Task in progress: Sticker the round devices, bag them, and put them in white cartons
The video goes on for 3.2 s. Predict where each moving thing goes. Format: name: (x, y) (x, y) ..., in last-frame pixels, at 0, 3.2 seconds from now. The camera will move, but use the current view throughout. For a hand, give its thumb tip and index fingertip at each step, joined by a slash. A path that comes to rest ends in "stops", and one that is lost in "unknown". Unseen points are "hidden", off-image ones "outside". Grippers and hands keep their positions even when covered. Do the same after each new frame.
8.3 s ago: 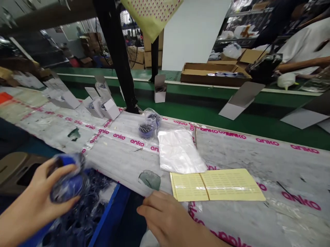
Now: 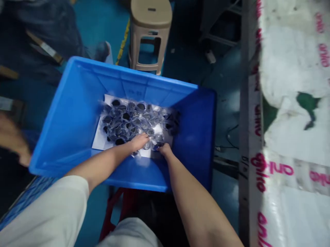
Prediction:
bunch of bagged blue round devices: (154, 142) (147, 244)
left hand: (151, 145)/(152, 141) outside

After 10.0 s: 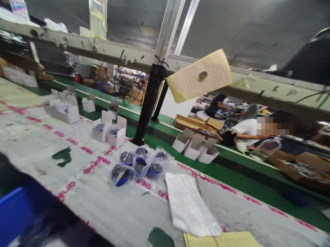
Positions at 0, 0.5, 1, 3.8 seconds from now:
three open white cartons: (195, 147) (195, 147) (195, 147) (186, 138)

